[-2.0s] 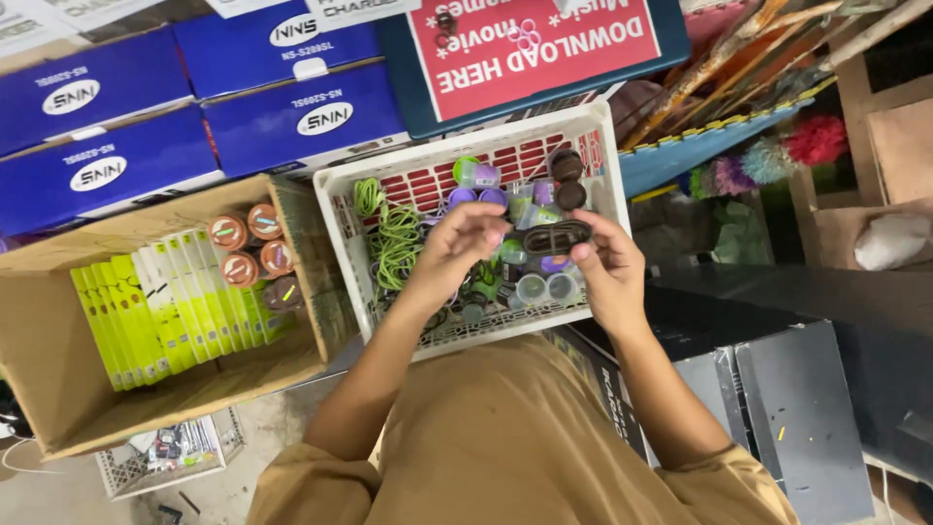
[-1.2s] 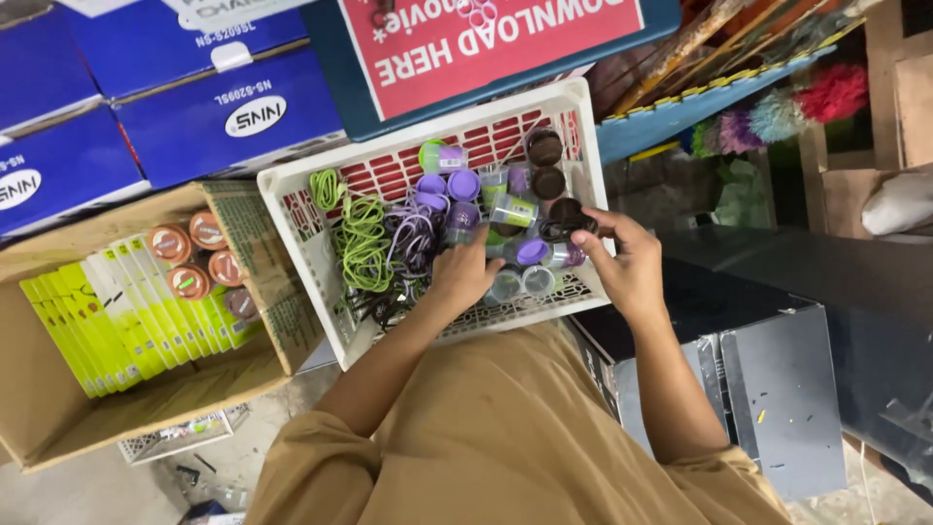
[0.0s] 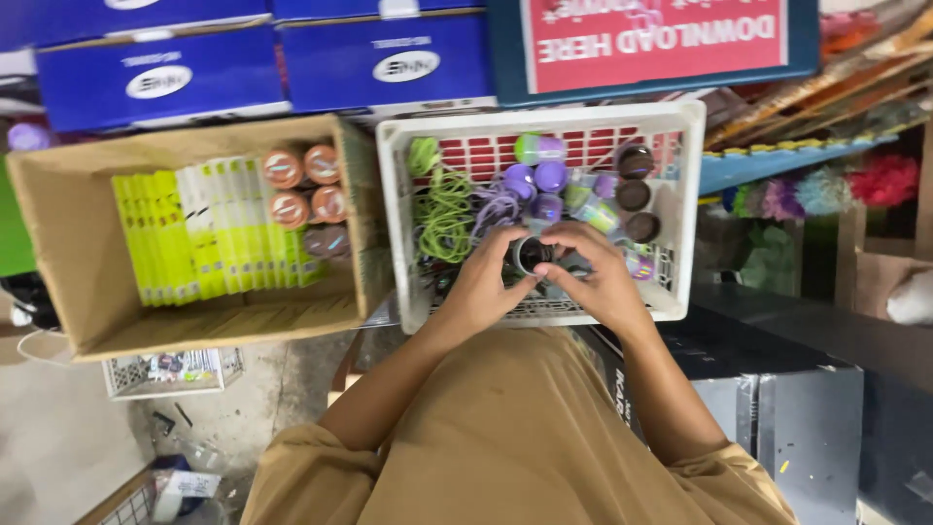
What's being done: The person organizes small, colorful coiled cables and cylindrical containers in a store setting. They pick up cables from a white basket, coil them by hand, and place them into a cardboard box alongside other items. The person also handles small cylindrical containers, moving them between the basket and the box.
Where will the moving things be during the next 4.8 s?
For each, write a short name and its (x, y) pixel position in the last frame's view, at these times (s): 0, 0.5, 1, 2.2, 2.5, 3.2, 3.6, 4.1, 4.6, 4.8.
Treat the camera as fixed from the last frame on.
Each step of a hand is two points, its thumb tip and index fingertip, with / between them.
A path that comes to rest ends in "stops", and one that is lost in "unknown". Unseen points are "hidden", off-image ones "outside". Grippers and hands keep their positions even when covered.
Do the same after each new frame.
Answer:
dark coiled cable: (535, 255) (437, 278) (391, 282) (497, 271) (537, 269) (559, 266) (560, 271) hidden hidden hidden
small clear plastic container: (525, 255) (425, 281) (390, 282) (494, 273) (534, 271) (556, 268) (556, 272) (527, 278) (473, 302) (445, 313)
round brown lid: hidden (553, 238) (553, 238) (584, 235) (592, 235) (594, 243) (586, 252) (545, 275) (475, 308) (442, 321)
left hand: (537, 277)/(525, 234) (436, 298)/(422, 258) (402, 303)/(386, 262) (506, 295)/(494, 254) (546, 293)/(534, 252) (569, 287)/(556, 249) (570, 294)/(555, 250) (540, 303)/(528, 251) (475, 328)/(468, 281) (443, 337)/(439, 293)
right hand: (539, 273)/(544, 242) (438, 291)/(438, 268) (450, 256)/(450, 240) (571, 252)/(571, 247) (576, 254)/(577, 249) (591, 253)/(588, 236) (597, 246)/(585, 235) (554, 266)/(544, 254) (495, 283)/(478, 272) (469, 296)/(446, 280)

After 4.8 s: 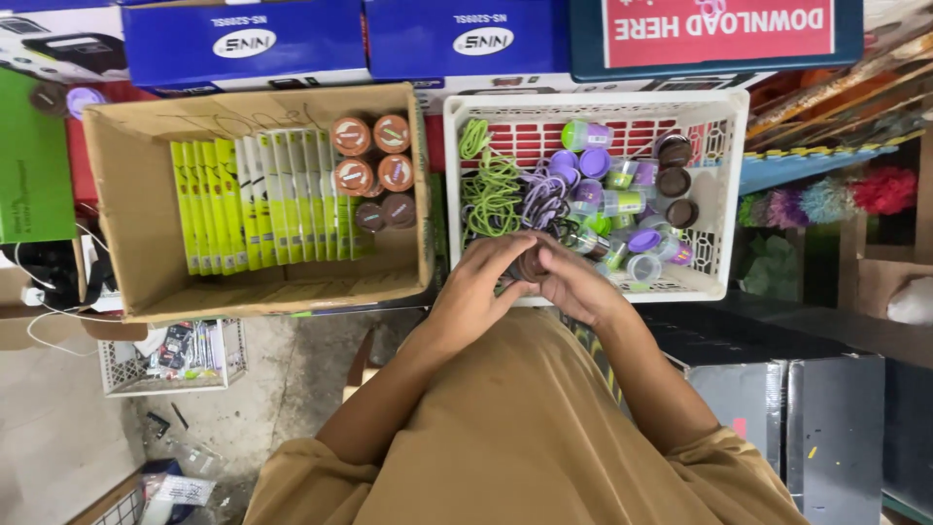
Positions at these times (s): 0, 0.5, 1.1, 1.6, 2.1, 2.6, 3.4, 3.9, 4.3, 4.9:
small clear plastic container: (522, 264) (452, 248) (387, 253) (356, 259) (344, 250) (336, 222) (347, 219) (356, 220) stops
round brown lid: (535, 262) (457, 265) (375, 270) (348, 258) (324, 247) (324, 217) (340, 214) (353, 215) stops
left hand: (523, 287)/(529, 237) (456, 284)/(429, 219) (365, 293)/(354, 228) (350, 282)/(318, 231) (321, 274)/(310, 221) (334, 236)/(320, 197) (348, 234)/(326, 194) (348, 216)/(339, 196) (354, 216)/(342, 195) (346, 213)/(338, 197)
right hand: (545, 249)/(515, 237) (458, 277)/(455, 221) (382, 278)/(396, 221) (363, 261)/(361, 228) (367, 257)/(371, 218) (393, 237)/(392, 218) (355, 268)/(357, 251) (322, 280)/(362, 258) (324, 269)/(364, 262) (316, 282)/(344, 263)

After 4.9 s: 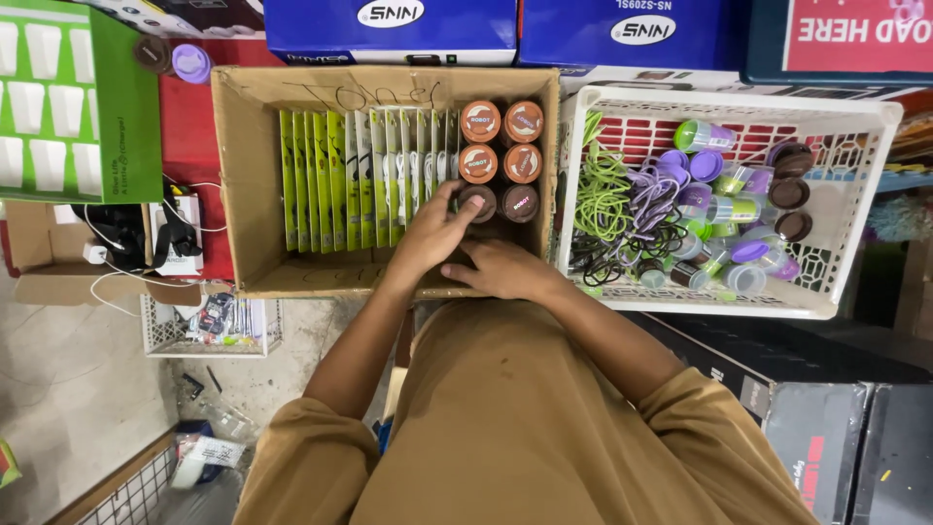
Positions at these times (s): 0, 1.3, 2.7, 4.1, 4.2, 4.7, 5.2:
small clear plastic container: (474, 209) (493, 201) stops
round brown lid: (475, 204) (493, 198) stops
dark coiled cable: (604, 257) (630, 257) (679, 254) (707, 233) (710, 236) (704, 240) (739, 232)
left hand: (479, 201)/(460, 183) (612, 252)/(611, 233) (719, 252)/(723, 241) (724, 247)/(757, 202) (732, 257)/(760, 205) (740, 272)/(747, 241) (743, 269)/(775, 224)
right hand: (444, 272)/(461, 252) (700, 272)/(695, 258) (722, 248)/(678, 242) (725, 218)/(691, 227) (735, 210)/(682, 231) (740, 215)/(690, 219) (803, 267)/(765, 208)

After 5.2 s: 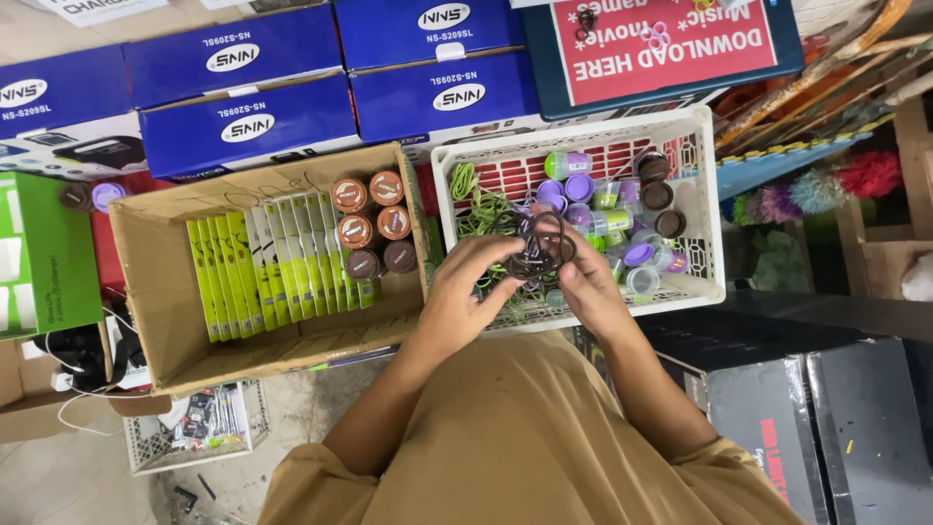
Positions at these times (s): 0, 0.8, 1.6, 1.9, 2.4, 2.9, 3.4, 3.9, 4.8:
dark coiled cable: (539, 249) (552, 256) (541, 263) (548, 263) (542, 260) (543, 266) (540, 264) (595, 241) (542, 273)
left hand: (520, 282)/(520, 242) (534, 281)/(535, 240) (532, 284)/(527, 240) (542, 289)/(529, 245) (525, 277)/(528, 230) (521, 267)/(521, 243) (544, 281)/(534, 250) (520, 268)/(533, 255) (536, 293)/(544, 249)
right hand: (568, 269)/(541, 226) (552, 279)/(571, 228) (553, 280)/(558, 236) (552, 283)/(575, 247) (552, 282)/(565, 256) (538, 283)/(557, 250) (534, 284)/(545, 239) (586, 244)/(587, 228) (527, 272)/(520, 278)

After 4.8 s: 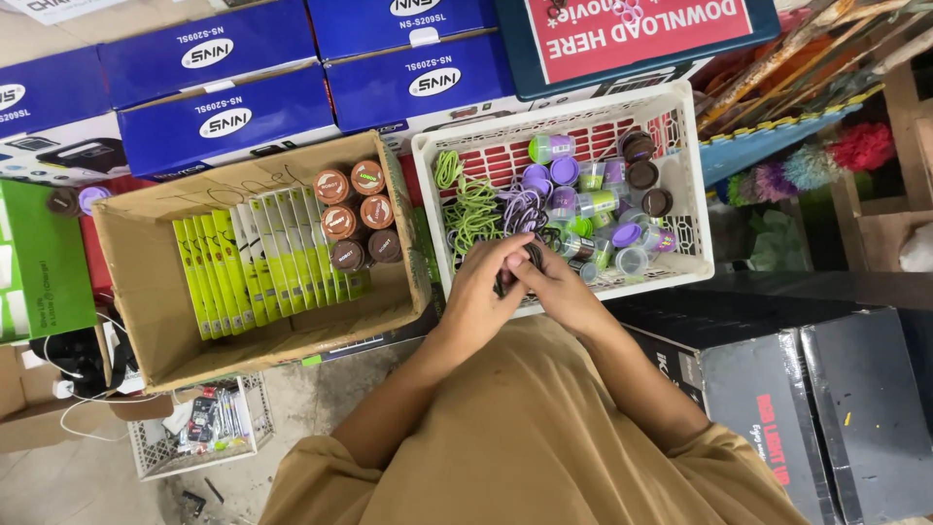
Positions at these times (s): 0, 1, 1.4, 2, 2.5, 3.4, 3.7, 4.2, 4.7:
dark coiled cable: (529, 260) (568, 234) (558, 232) (536, 250) (539, 247) (542, 246) (527, 249) (527, 265) (526, 268)
left hand: (523, 280)/(529, 235) (509, 276)/(519, 262) (512, 274)/(509, 235) (532, 292)/(529, 232) (535, 293)/(524, 241) (511, 258)/(516, 236) (495, 253)/(514, 239) (508, 277)/(528, 246) (522, 288)/(519, 249)
right hand: (514, 260)/(508, 267) (562, 245)/(557, 232) (547, 218)/(544, 222) (514, 263)/(512, 247) (521, 247)/(518, 252) (538, 227)/(524, 241) (532, 256)/(515, 248) (543, 223)/(510, 248) (541, 240)/(509, 248)

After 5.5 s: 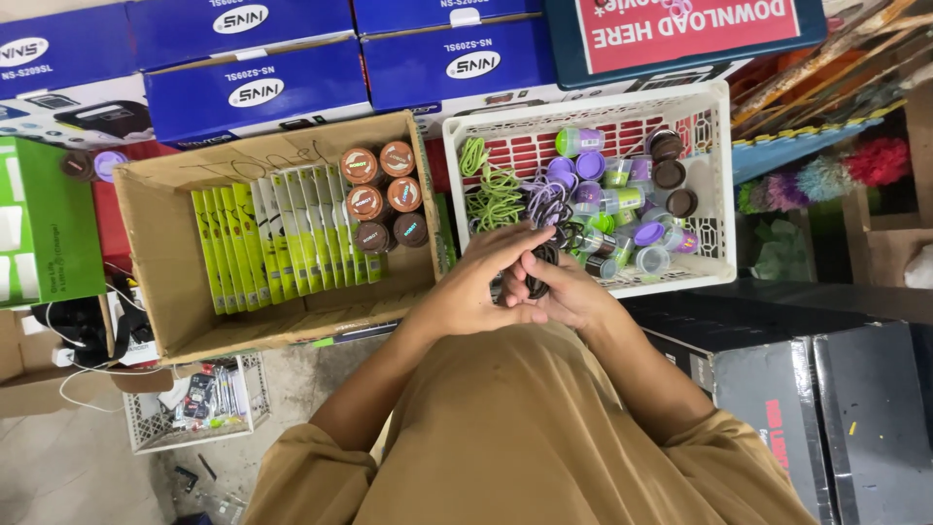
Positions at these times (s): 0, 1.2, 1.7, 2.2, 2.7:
dark coiled cable: (536, 270) (442, 275) (468, 277) (542, 257) (607, 256)
left hand: (541, 317)/(548, 232) (429, 284)/(434, 261) (457, 281)/(471, 254) (534, 258)/(545, 231) (610, 257)/(617, 242)
right hand: (531, 254)/(522, 275) (428, 294)/(422, 223) (452, 309)/(450, 223) (520, 283)/(506, 213) (584, 291)/(577, 277)

